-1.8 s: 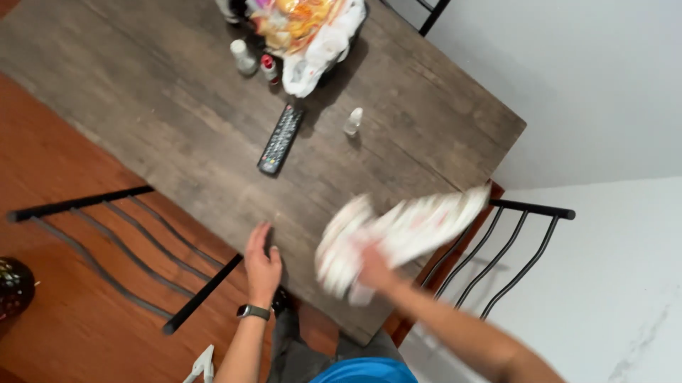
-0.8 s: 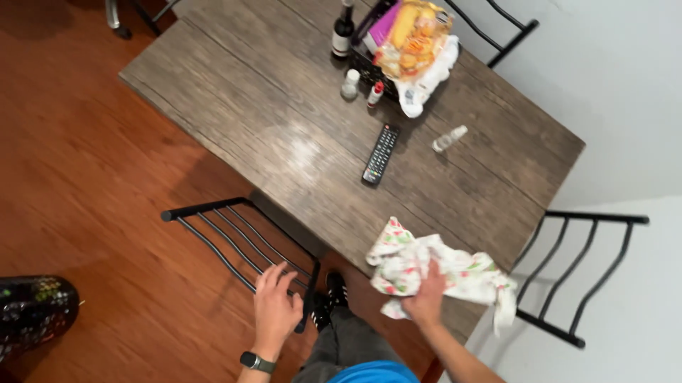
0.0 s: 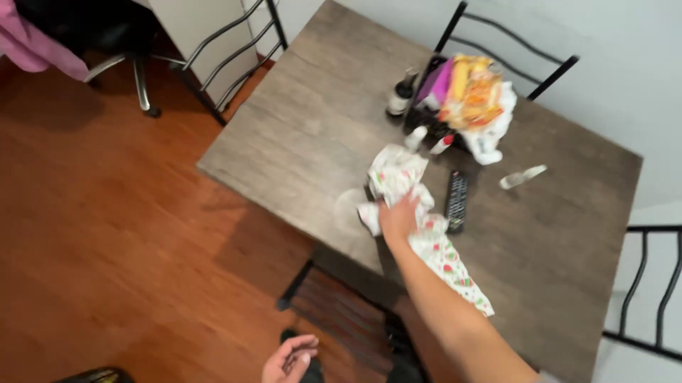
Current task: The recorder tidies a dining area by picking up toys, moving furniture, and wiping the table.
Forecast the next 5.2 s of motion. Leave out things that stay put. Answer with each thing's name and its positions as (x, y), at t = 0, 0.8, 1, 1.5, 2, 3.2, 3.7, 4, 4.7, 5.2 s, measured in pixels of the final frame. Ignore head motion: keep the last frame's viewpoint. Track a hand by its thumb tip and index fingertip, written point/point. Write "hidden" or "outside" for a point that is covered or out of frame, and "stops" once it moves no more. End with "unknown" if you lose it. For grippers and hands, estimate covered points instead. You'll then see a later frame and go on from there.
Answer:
white fruit-print cloth: (416, 213) (399, 205) (314, 173) (291, 159) (297, 45) (153, 11) (227, 185) (276, 188) (371, 356) outside
black metal chair: (341, 324) (341, 324) (341, 324) (341, 324) (341, 324) (341, 324) (341, 324) (341, 324) (411, 375) outside
black metal chair: (232, 53) (232, 53) (232, 53) (232, 53) (232, 53) (270, 66) (259, 39) (280, 68) stops
left hand: (307, 355)/(309, 340) (213, 267)/(217, 248) (199, 216)/(196, 191) (219, 141)/(213, 121) (209, 183)/(209, 173) (221, 146)/(224, 139) (238, 106)/(234, 91) (257, 188)/(269, 163) (315, 329)/(327, 327) (323, 358)/(357, 351)
right hand: (378, 202)/(415, 186) (374, 189)/(409, 185) (301, 184)/(312, 163) (264, 192)/(295, 170) (303, 73)/(324, 49) (193, 109)/(199, 78) (274, 230)/(271, 217) (279, 232)/(289, 200) (337, 373)/(369, 351) outside

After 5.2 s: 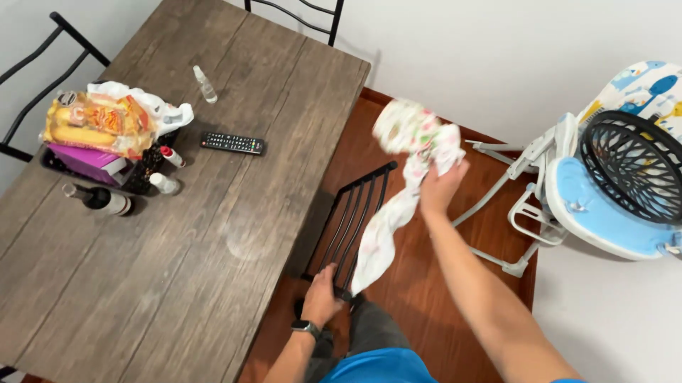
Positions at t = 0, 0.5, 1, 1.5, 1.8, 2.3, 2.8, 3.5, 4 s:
white fruit-print cloth: (418, 160) (374, 191) (362, 206) (283, 95) (195, 176) stops
black metal chair: (354, 229) (332, 246) (329, 245) (291, 280) stops
left hand: (343, 295)/(334, 264) (324, 313)/(320, 300) (319, 315)/(316, 304) (224, 362)/(215, 345) outside outside outside outside (75, 361)/(87, 358)
right hand: (432, 163)/(446, 154) (375, 196)/(371, 197) (358, 200)/(359, 201) (280, 82)/(289, 73) (239, 221)/(239, 210) (236, 355)/(251, 360) (236, 352)/(245, 349) (245, 350)/(250, 351) (243, 372)/(250, 362)

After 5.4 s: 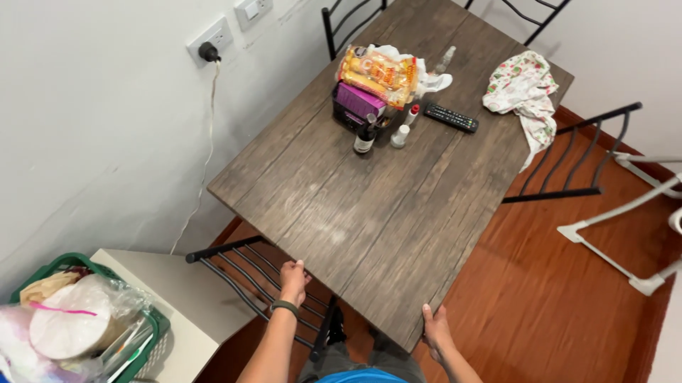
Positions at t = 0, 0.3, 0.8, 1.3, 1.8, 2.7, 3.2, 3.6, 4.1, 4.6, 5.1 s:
wooden dining table: (394, 160) (396, 160) (386, 153) (398, 151) (422, 127) stops
black metal chair: (570, 157) (570, 157) (570, 157) (570, 157) (570, 157) (619, 131) (618, 141) (615, 174) (600, 197) (642, 176) outside
black metal chair: (261, 287) (261, 287) (264, 263) (267, 270) (312, 233) stops
left hand: (301, 260)/(300, 261) (305, 260)/(298, 259) (286, 285)/(275, 274) (274, 294)/(266, 285) (357, 246)/(335, 223) (579, 185)/(574, 184) (568, 197)/(565, 195) (546, 237)/(543, 234) (515, 264)/(512, 254) (529, 278)/(510, 241) (576, 158)/(557, 139)
right hand: (426, 304)/(426, 304) (422, 306)/(422, 306) (406, 289)/(419, 286) (408, 288)/(421, 289) (488, 294)/(482, 290) (608, 155)/(596, 159) (584, 155)/(582, 149) (568, 189)/(560, 180) (539, 210)/(529, 198) (552, 199)/(543, 212) (628, 143)/(610, 156)

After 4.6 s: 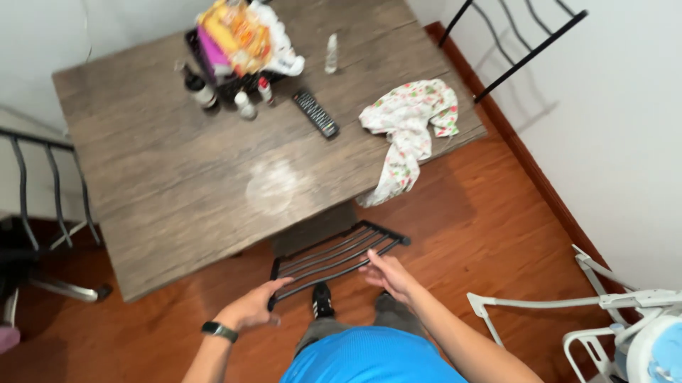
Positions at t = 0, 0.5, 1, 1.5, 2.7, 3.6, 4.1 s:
black metal chair: (332, 261) (364, 107) stops
black metal chair: (509, 37) (509, 37) (509, 37) (509, 37) (446, 6) (403, 43) (409, 46)
left hand: (281, 323)/(294, 278) (392, 216)/(388, 189) (419, 136)/(419, 116) (498, 90)/(483, 63) (475, 61)/(448, 45) (431, 97)/(409, 72) (437, 103)/(417, 81)
right hand: (373, 252)/(367, 262) (476, 223)/(459, 230) (506, 125)/(492, 129) (506, 22)/(509, 20) (443, 27)/(425, 19) (397, 67)/(386, 63) (411, 62)/(403, 66)

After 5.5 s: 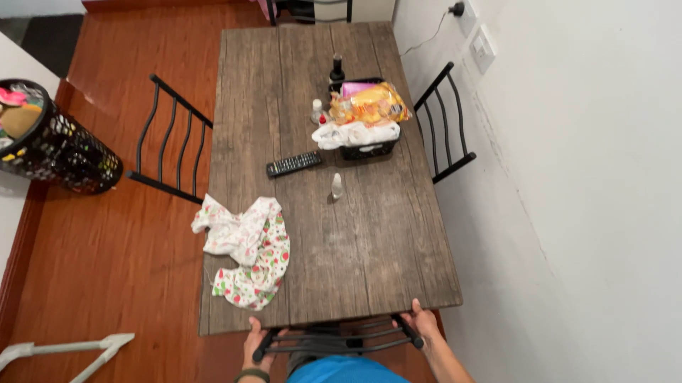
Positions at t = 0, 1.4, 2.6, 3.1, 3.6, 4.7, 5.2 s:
wooden dining table: (320, 160) (308, 124) (302, 4) (322, 53) stops
black metal chair: (173, 140) (173, 140) (173, 140) (173, 140) (173, 140) (147, 20) (185, 94)
left hand: (251, 319)/(270, 319) (254, 281)/(267, 285) (268, 172)/(268, 174) (208, 141)/(190, 137) (169, 32)/(157, 27) (214, 44)/(221, 13) (223, 94)/(230, 66)
right hand: (418, 301)/(405, 306) (409, 254)/(394, 264) (394, 173)/(395, 169) (311, 119)/(310, 108) (230, 68)/(225, 65) (237, 139)/(238, 143) (245, 190)/(243, 193)

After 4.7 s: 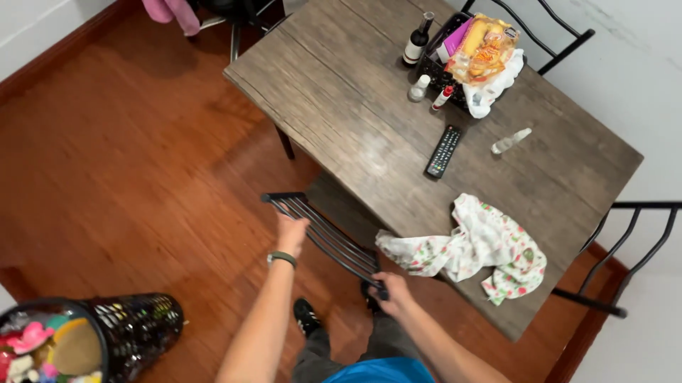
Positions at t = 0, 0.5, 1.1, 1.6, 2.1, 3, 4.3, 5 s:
black metal chair: (328, 239) (367, 271) (328, 203) stops
black metal chair: (261, 13) (261, 13) (261, 13) outside outside hidden hidden hidden
left hand: (307, 222)/(287, 197) (348, 250)/(318, 228) (248, 81)/(236, 72) (287, 59)/(286, 57) (285, 87)/(282, 79) (301, 380)/(324, 379) outside outside
right hand: (375, 274)/(378, 276) (415, 305)/(415, 311) (363, 268)/(366, 261) (296, 215)/(305, 211) (284, 192)/(294, 189) outside outside outside

